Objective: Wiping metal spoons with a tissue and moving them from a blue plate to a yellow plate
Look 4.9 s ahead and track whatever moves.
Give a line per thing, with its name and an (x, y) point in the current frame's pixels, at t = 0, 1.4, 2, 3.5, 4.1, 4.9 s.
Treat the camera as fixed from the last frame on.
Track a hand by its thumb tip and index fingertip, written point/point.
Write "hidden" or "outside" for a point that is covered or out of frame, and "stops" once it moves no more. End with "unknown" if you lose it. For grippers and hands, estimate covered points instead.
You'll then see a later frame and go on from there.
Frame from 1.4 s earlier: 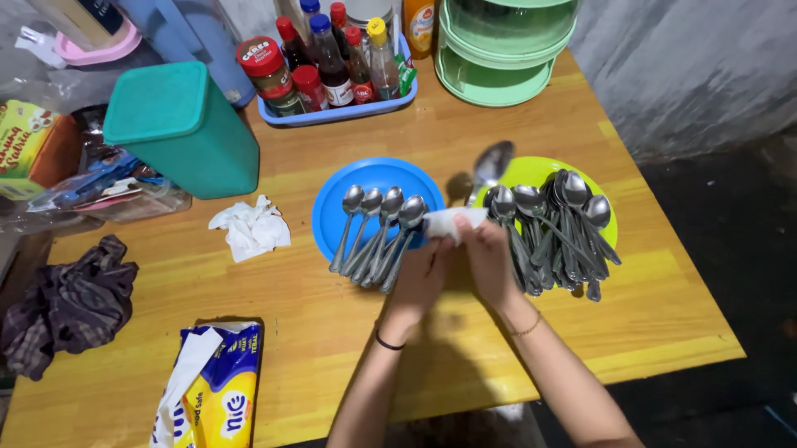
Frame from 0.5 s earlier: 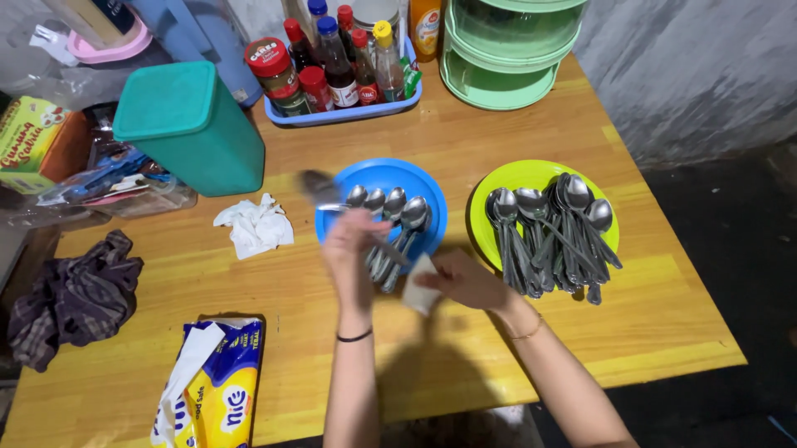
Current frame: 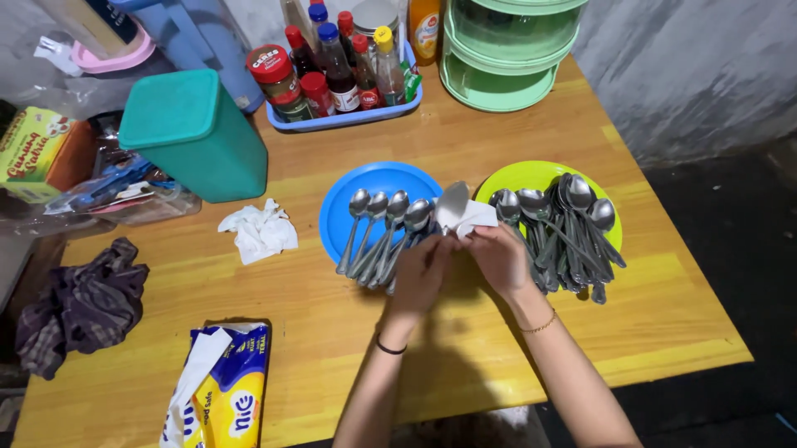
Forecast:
white folded tissue: (471, 218) (528, 198) (587, 192) (587, 199) (481, 213) (493, 218)
metal spoon: (443, 229) (471, 233) (391, 230) hidden hidden hidden
metal spoon: (559, 229) hidden hidden (520, 197) (434, 226) (465, 236)
left hand: (450, 241)/(461, 247) (455, 249)/(456, 257) (402, 243)/(396, 252) (518, 201)/(521, 204) (435, 238)/(440, 237) (470, 250)/(475, 251)
right hand: (475, 226)/(479, 232) (515, 187)/(512, 191) (592, 184)/(585, 179) (589, 194)/(580, 195) (488, 213)/(484, 199) (540, 189)/(485, 191)

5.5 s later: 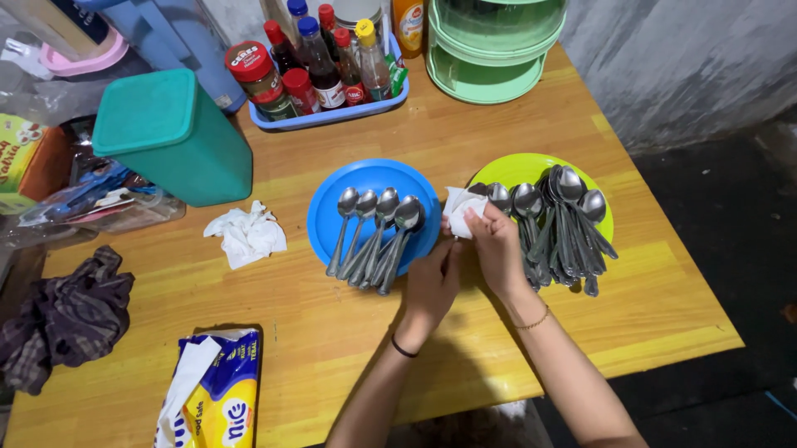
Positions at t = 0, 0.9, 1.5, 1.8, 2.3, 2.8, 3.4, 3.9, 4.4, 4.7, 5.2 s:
white folded tissue: (463, 209) (483, 206) (491, 210) (479, 209) (476, 212) (472, 210) (499, 203) (498, 201) (486, 204) (455, 216) (477, 207)
metal spoon: (452, 239) (463, 237) (462, 242) (466, 232) (464, 234) (463, 231) (468, 239) (473, 238) (461, 239) (446, 226) (475, 212)
left hand: (459, 246)/(465, 249) (463, 253)/(466, 252) (459, 259)/(464, 254) (472, 248)/(477, 244) (464, 248)/(473, 249) (463, 248)/(468, 247) (469, 255)/(472, 254) (471, 253)/(475, 259) (458, 258)/(465, 248) (451, 245)/(455, 254) (447, 240)/(441, 274)
right hand: (466, 211)/(461, 205) (496, 203)/(483, 201) (508, 211)/(496, 220) (489, 200)/(476, 213) (468, 205)/(468, 204) (461, 208)/(461, 212) (505, 194)/(493, 203) (508, 194)/(487, 203) (494, 195)/(478, 209) (428, 208)/(427, 232) (457, 199)/(452, 224)

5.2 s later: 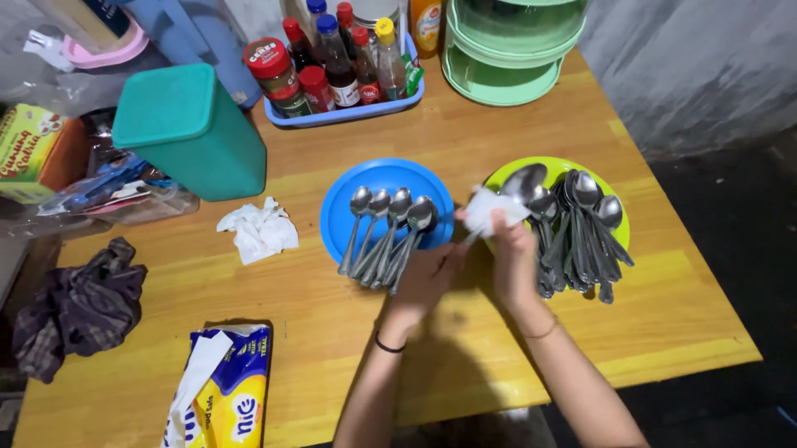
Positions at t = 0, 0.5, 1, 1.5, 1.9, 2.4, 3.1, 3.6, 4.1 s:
white folded tissue: (493, 210) (478, 218) (443, 260) (441, 257) (421, 276) (567, 192) (700, 213) (735, 222) (732, 219)
metal spoon: (491, 215) (489, 209) (437, 233) (430, 228) (329, 221) (395, 227) hidden hidden hidden
left hand: (462, 243)/(454, 277) (460, 247)/(456, 270) (441, 228)/(445, 230) (436, 233)/(449, 238) (328, 220)/(348, 221) (405, 233)/(400, 245) (471, 223)/(456, 236) (603, 212)/(587, 212) (587, 209)/(575, 207)
right hand: (474, 201)/(468, 227) (464, 209)/(465, 234) (429, 256)/(439, 279) (438, 257)/(439, 275) (415, 269)/(413, 293) (575, 194)/(558, 196) (705, 216)/(687, 206) (746, 228)/(730, 221) (729, 224)/(724, 224)

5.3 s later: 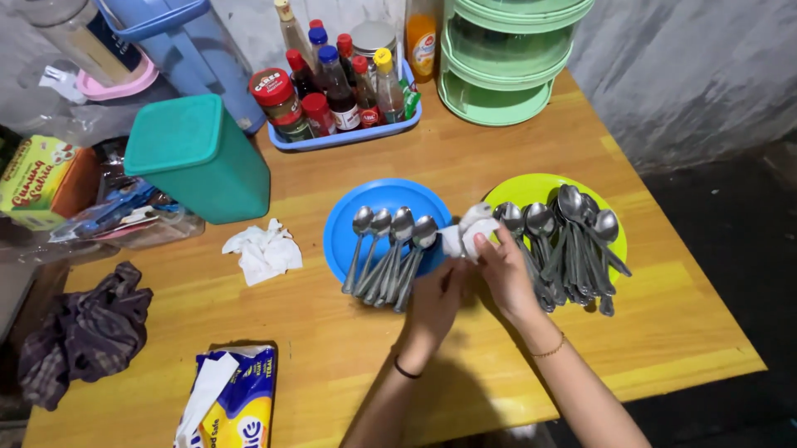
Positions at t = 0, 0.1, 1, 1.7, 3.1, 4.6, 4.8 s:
white folded tissue: (468, 238) (473, 242) (505, 233) (499, 233) (506, 234) (434, 285) (430, 289)
metal spoon: (456, 253) (460, 256) (478, 262) (482, 264) (482, 266) (414, 255) (381, 253)
left hand: (463, 264)/(470, 273) (467, 270)/(476, 279) (472, 270)/(483, 282) (480, 272)/(490, 283) (476, 273)/(487, 286) (411, 249)/(430, 257) (373, 242)/(395, 252)
right hand: (477, 236)/(477, 220) (478, 236)/(471, 239) (508, 219)/(496, 232) (490, 217)/(486, 235) (506, 217)/(482, 237) (426, 287)/(443, 304) (412, 290)/(437, 311)

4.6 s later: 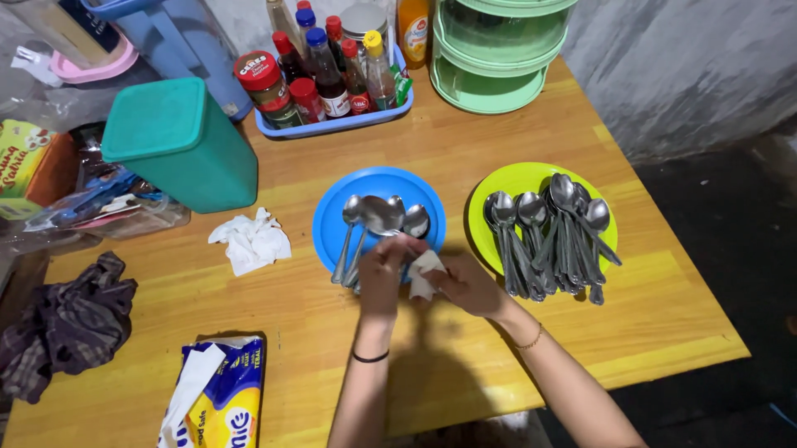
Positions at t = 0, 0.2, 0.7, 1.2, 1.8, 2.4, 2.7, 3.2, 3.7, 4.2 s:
white folded tissue: (426, 274) (422, 277) (519, 212) (520, 213) (779, 252) outside (697, 250) (476, 191) (465, 219) (461, 227)
metal spoon: (406, 243) (371, 241) (385, 240) (386, 247) hidden hidden hidden hidden hidden hidden
metal spoon: hidden hidden hidden hidden (586, 218) (567, 202) (558, 207) (429, 228) (443, 245) (455, 255)
left hand: (402, 237)/(422, 245) (364, 230)/(387, 240) (391, 233)/(391, 250) (404, 247)/(395, 253) (581, 215)/(554, 235) (590, 210)/(577, 214) (568, 207)/(571, 217) (424, 233)/(440, 241) (440, 253)/(453, 268) (458, 255)/(460, 282)
right hand: (418, 275)/(435, 293) (404, 279)/(429, 299) (522, 207)/(498, 218) (522, 207)/(499, 215) (776, 257)/(758, 232) (788, 301)/(766, 285) (679, 243)/(689, 243) (491, 199)/(482, 193) (491, 215)/(478, 225) (469, 222)/(465, 228)

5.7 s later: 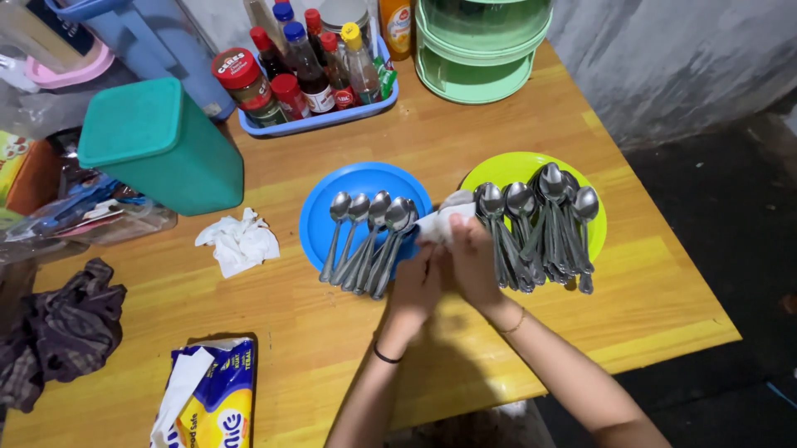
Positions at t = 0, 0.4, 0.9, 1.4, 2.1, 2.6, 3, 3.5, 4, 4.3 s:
white folded tissue: (443, 224) (447, 221) (457, 212) (459, 222) (442, 224) (445, 223) (445, 225) (411, 269) (411, 268) (422, 246)
metal spoon: (435, 239) (437, 241) (441, 248) (447, 237) (432, 236) (449, 214) (449, 211) (403, 249) (382, 226) (338, 222)
left hand: (440, 253)/(443, 269) (443, 251)/(445, 271) (442, 251)/(448, 275) (450, 253)/(450, 275) (434, 249)/(439, 272) (433, 245)/(440, 274) (435, 242)/(440, 273) (397, 231)/(411, 232) (389, 230)/(402, 234) (341, 229)/(355, 226)
right hand: (454, 218)/(449, 234) (425, 216)/(421, 232) (454, 206)/(459, 229) (454, 207)/(458, 216) (439, 225)/(443, 245) (443, 215)/(447, 242) (443, 227)/(445, 251) (409, 267)/(427, 282) (411, 265)/(430, 279) (421, 244)/(438, 263)

